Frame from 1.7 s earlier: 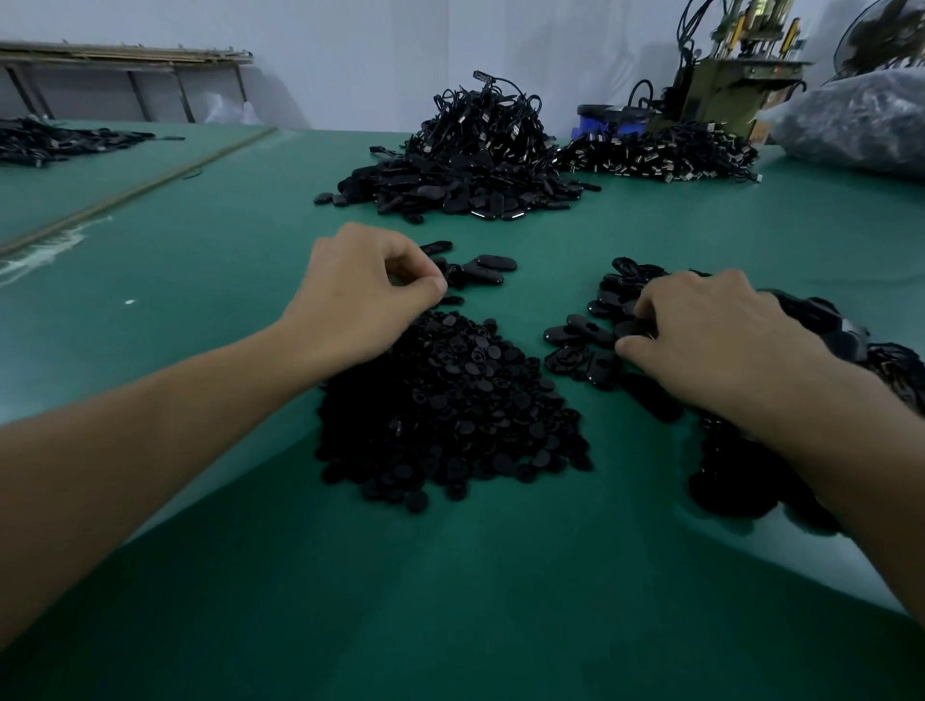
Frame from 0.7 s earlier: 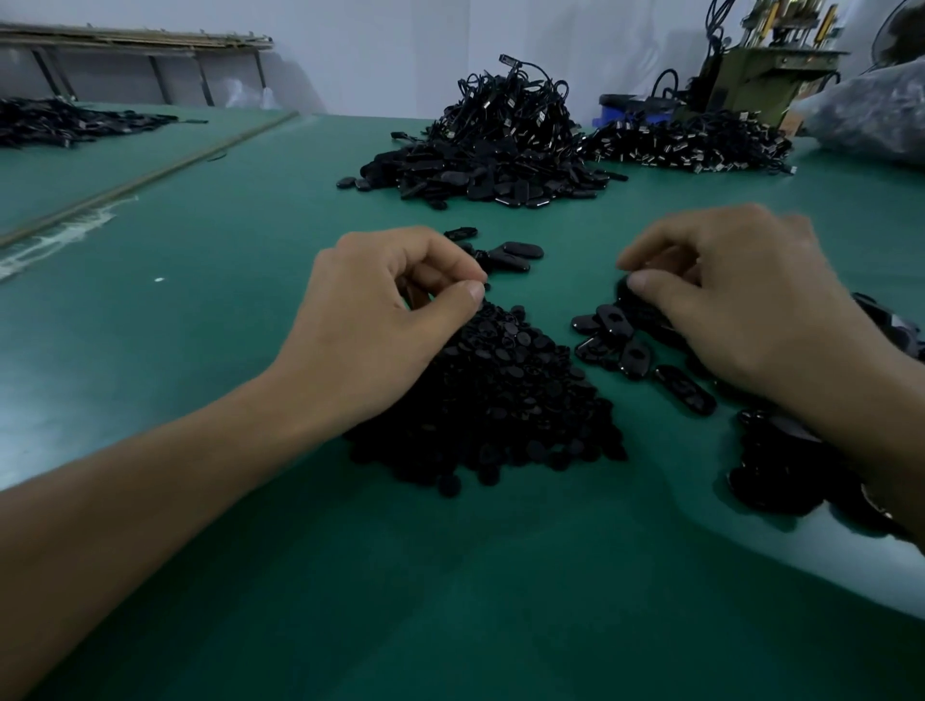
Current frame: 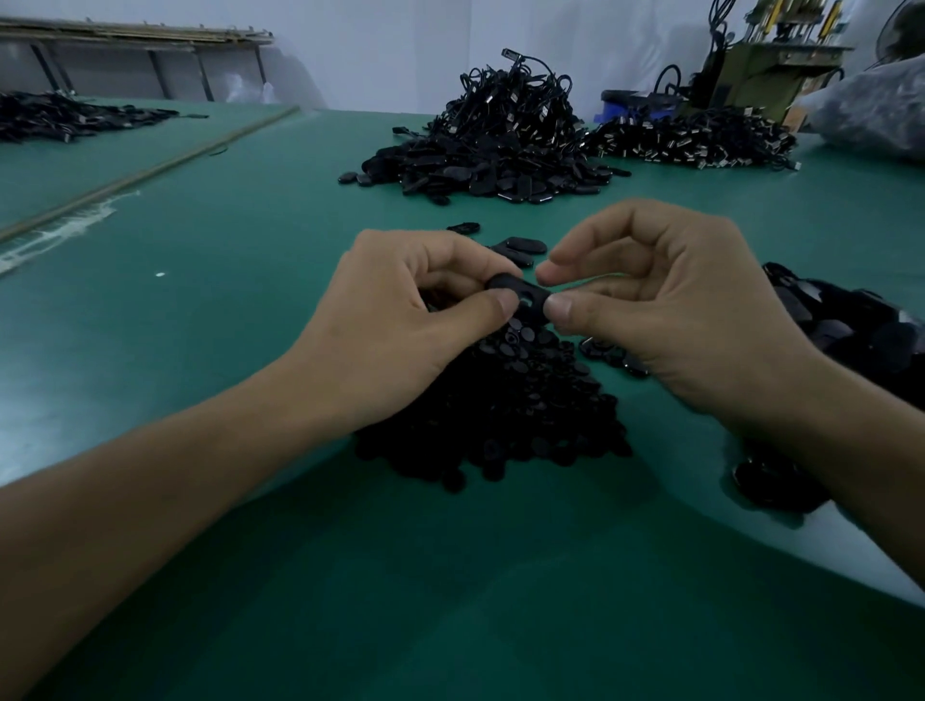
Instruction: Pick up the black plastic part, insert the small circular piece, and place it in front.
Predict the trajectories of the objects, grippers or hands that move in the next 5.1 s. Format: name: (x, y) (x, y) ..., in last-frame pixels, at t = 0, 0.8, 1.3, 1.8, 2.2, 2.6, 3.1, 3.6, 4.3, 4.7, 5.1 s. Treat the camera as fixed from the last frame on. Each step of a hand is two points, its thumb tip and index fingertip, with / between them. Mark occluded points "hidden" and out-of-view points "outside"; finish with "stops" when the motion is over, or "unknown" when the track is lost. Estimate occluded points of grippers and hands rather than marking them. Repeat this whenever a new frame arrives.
black oval plastic part: (520, 296) (484, 269) (486, 283) (494, 283) (510, 282) (516, 277) (523, 279) (511, 291) stops
left hand: (515, 300)/(526, 286) (475, 269)/(476, 256) (474, 279)/(486, 259) (484, 290)/(497, 262) (501, 295)/(511, 265) (503, 296)/(513, 260) (519, 306)/(531, 264) (520, 305)/(532, 278) (517, 314)/(518, 278) (515, 318)/(520, 287) (512, 310)/(519, 292)
right hand: (544, 310)/(560, 268) (532, 342)/(522, 333) (532, 319)/(524, 309) (542, 291)/(538, 286) (548, 287)/(542, 278) (544, 283)/(539, 262) (533, 284)/(568, 271) (532, 298)/(555, 293) (526, 302)/(529, 295) (527, 309)/(539, 309) (530, 304)/(536, 308)

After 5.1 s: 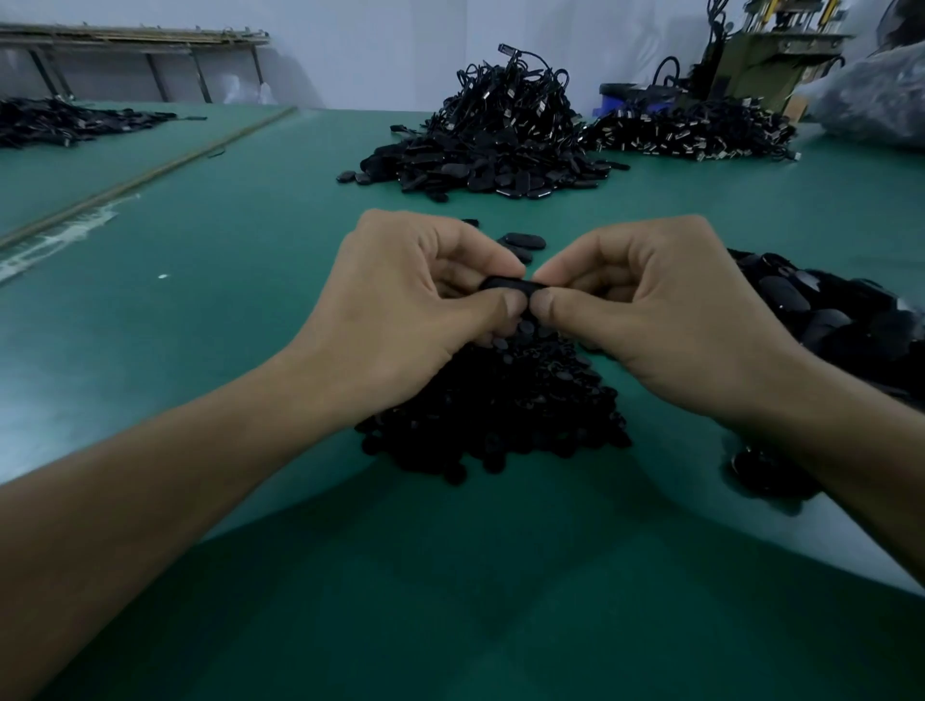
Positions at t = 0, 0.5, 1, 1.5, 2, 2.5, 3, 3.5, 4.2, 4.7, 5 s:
black oval plastic part: (513, 289) (464, 257) (456, 243) (456, 246) hidden hidden hidden hidden hidden hidden hidden
black oval plastic part: hidden (597, 313) (602, 312) (611, 287) (513, 289) (470, 273) (490, 283) (504, 276) (527, 277) (521, 285) (512, 293)
small black round button: hidden hidden hidden hidden hidden hidden (553, 308) (544, 279) hidden hidden hidden
left hand: (511, 306)/(517, 287) (453, 262)/(458, 251) (447, 237)/(444, 220) (423, 254)/(434, 247) (509, 295)/(511, 285) (467, 273)/(477, 255) (484, 281)/(485, 261) (494, 285)/(494, 263) (521, 292)/(527, 260) (527, 308)/(545, 271) (519, 304)/(532, 288)
right hand: (528, 299)/(534, 303) (638, 272)/(607, 280) (598, 302)/(613, 325) (618, 282)/(603, 278) (541, 293)/(536, 269) (535, 369)/(559, 379) (542, 290)/(554, 307) (544, 283)/(542, 271) (545, 278)/(596, 250) (536, 292)/(583, 268) (541, 297)/(590, 291)

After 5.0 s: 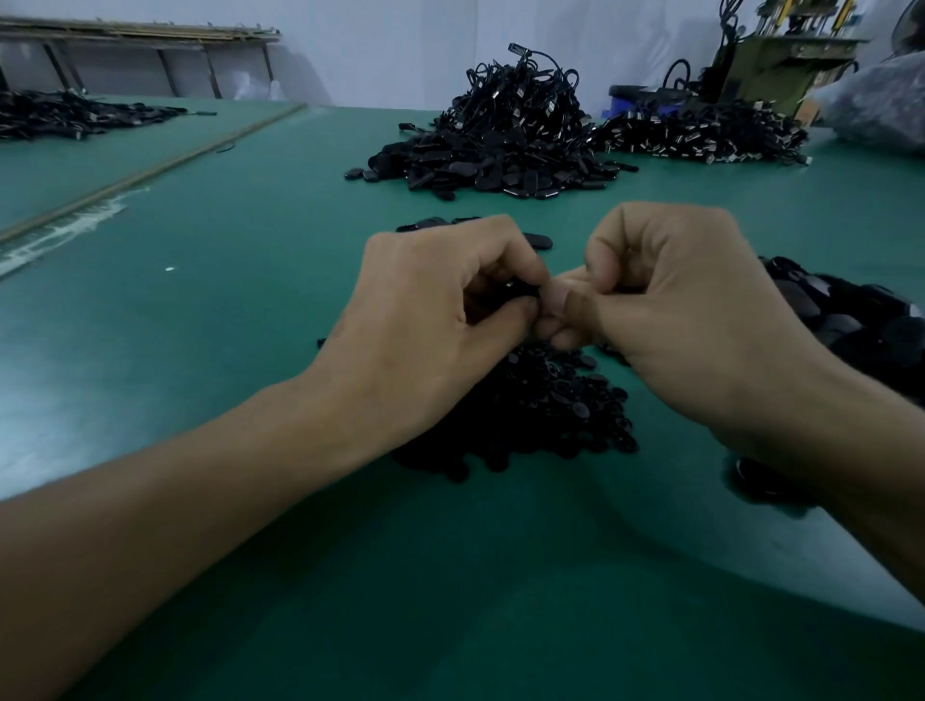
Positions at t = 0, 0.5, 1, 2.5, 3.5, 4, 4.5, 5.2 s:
black oval plastic part: (517, 290) (520, 289) (525, 288) (438, 245) (443, 246) hidden hidden hidden
black oval plastic part: hidden hidden hidden (596, 314) (594, 314) (604, 304) (594, 312) (576, 326)
left hand: (525, 301)/(538, 285) (528, 309)/(523, 276) (521, 307)/(520, 278) (434, 213)/(435, 212) (434, 240)/(435, 230) (466, 255)/(476, 247) (542, 281)/(525, 282) (487, 274)/(484, 290)
right hand: (547, 295)/(597, 289) (530, 301)/(526, 286) (536, 298)/(544, 294) (654, 262)/(635, 286) (594, 304)/(570, 286) (611, 300)/(577, 297) (606, 274)/(567, 288) (574, 327)/(593, 317)

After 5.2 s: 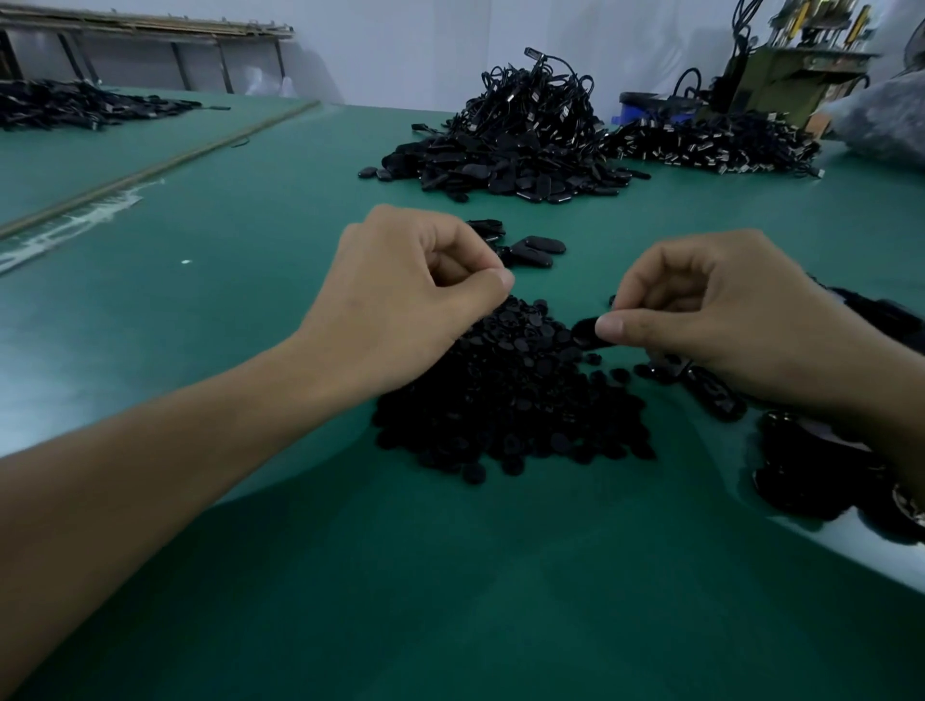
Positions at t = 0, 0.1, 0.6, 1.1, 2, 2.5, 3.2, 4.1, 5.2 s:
black oval plastic part: (594, 332) (585, 308) (553, 299) (554, 282) (505, 266) (516, 256) (517, 271) (545, 280) (555, 281)
left hand: (507, 277)/(503, 293) (520, 259)/(509, 288) (529, 287)/(540, 278) (506, 286)/(536, 264) (525, 253)/(520, 248) (506, 265)/(483, 247) (504, 278)/(505, 261) (536, 302)/(536, 275) (545, 310)/(565, 277)
right hand: (594, 333)/(612, 324) (597, 313)/(609, 299) (569, 313)/(577, 275) (576, 304)/(594, 266) (561, 336)/(561, 322) (547, 372)/(559, 374) (560, 307)/(570, 305) (567, 285)/(574, 272) (555, 292)/(594, 279)

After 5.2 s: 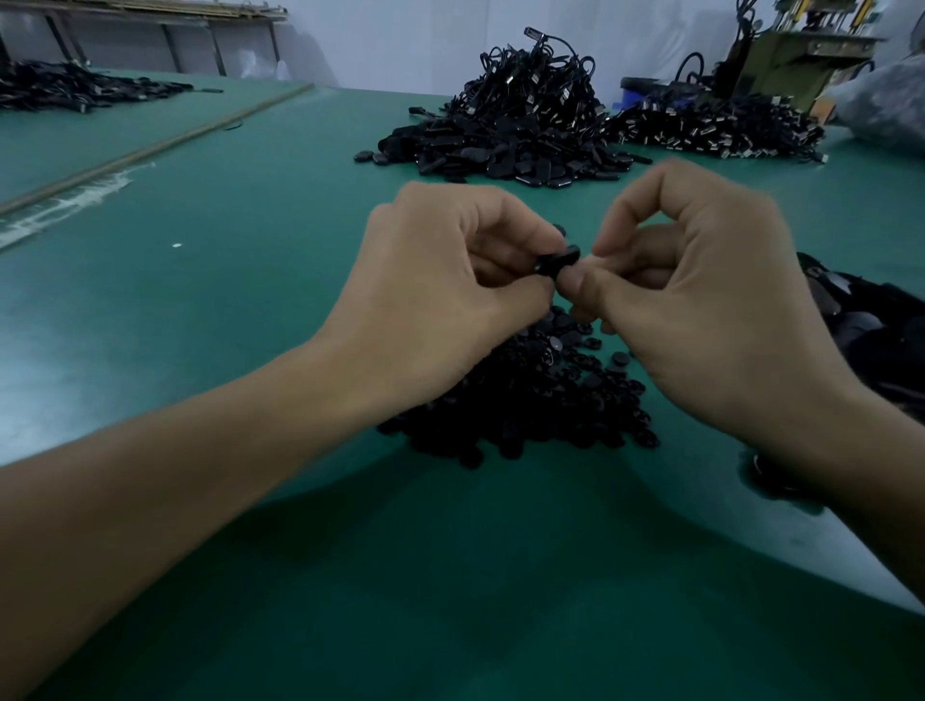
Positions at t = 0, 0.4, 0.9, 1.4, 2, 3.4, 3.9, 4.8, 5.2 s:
black oval plastic part: (555, 262) (524, 268) (542, 275) (549, 276) (510, 238) hidden hidden hidden hidden
black oval plastic part: (666, 346) (666, 346) (666, 346) (666, 346) (666, 346) (567, 282) (544, 284) (509, 269) (509, 274)
left hand: (544, 292)/(565, 257) (518, 278)/(542, 254) (531, 294)/(535, 264) (544, 292)/(549, 267) (500, 249)/(497, 234) (535, 271)/(535, 250) (524, 293)/(541, 266) (502, 266)/(508, 246) (499, 270)/(504, 253)
right hand: (555, 273)/(596, 259) (551, 293)/(547, 260) (553, 287)/(535, 274) (561, 281)/(566, 286) (630, 252)/(591, 246) (594, 291)/(571, 265) (570, 272)/(575, 255) (544, 347)/(549, 349) (570, 302)/(569, 313)

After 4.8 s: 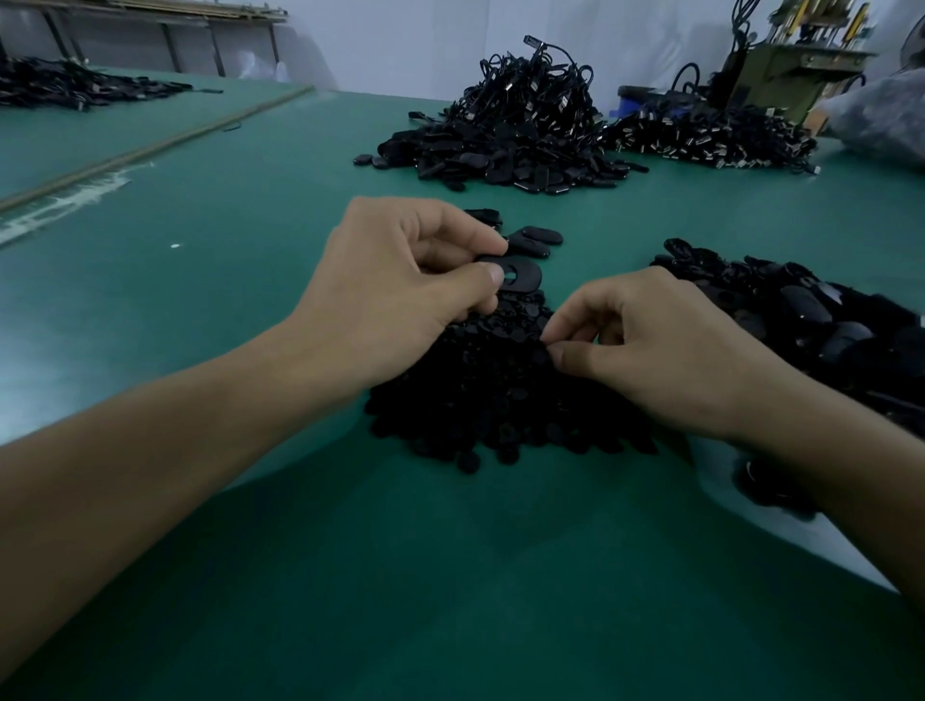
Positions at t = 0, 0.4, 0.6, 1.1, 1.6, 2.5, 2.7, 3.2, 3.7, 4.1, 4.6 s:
black oval plastic part: (507, 275) (507, 280) (508, 280) (515, 282) (529, 284) (543, 287) (535, 285) (518, 279) (527, 275) (538, 277) (504, 226)
small black round button: hidden hidden (567, 309) (568, 285) (557, 278) hidden hidden hidden hidden hidden hidden
left hand: (500, 272)/(506, 252) (497, 276)/(503, 259) (501, 278)/(506, 259) (506, 279)/(512, 260) (518, 295)/(524, 269) (538, 311)/(555, 282) (527, 305)/(548, 279) (521, 289)/(525, 272) (528, 291)/(526, 269) (538, 293)/(535, 272) (497, 228)/(495, 217)
right hand: (540, 353)/(546, 355) (567, 309)/(566, 319) (567, 293)/(550, 290) (571, 279)/(558, 278) (555, 284)/(561, 260) (546, 297)/(593, 263) (540, 297)/(594, 276) (533, 282)/(539, 255) (540, 285)/(546, 281) (552, 283)/(557, 286) (652, 247)/(618, 243)

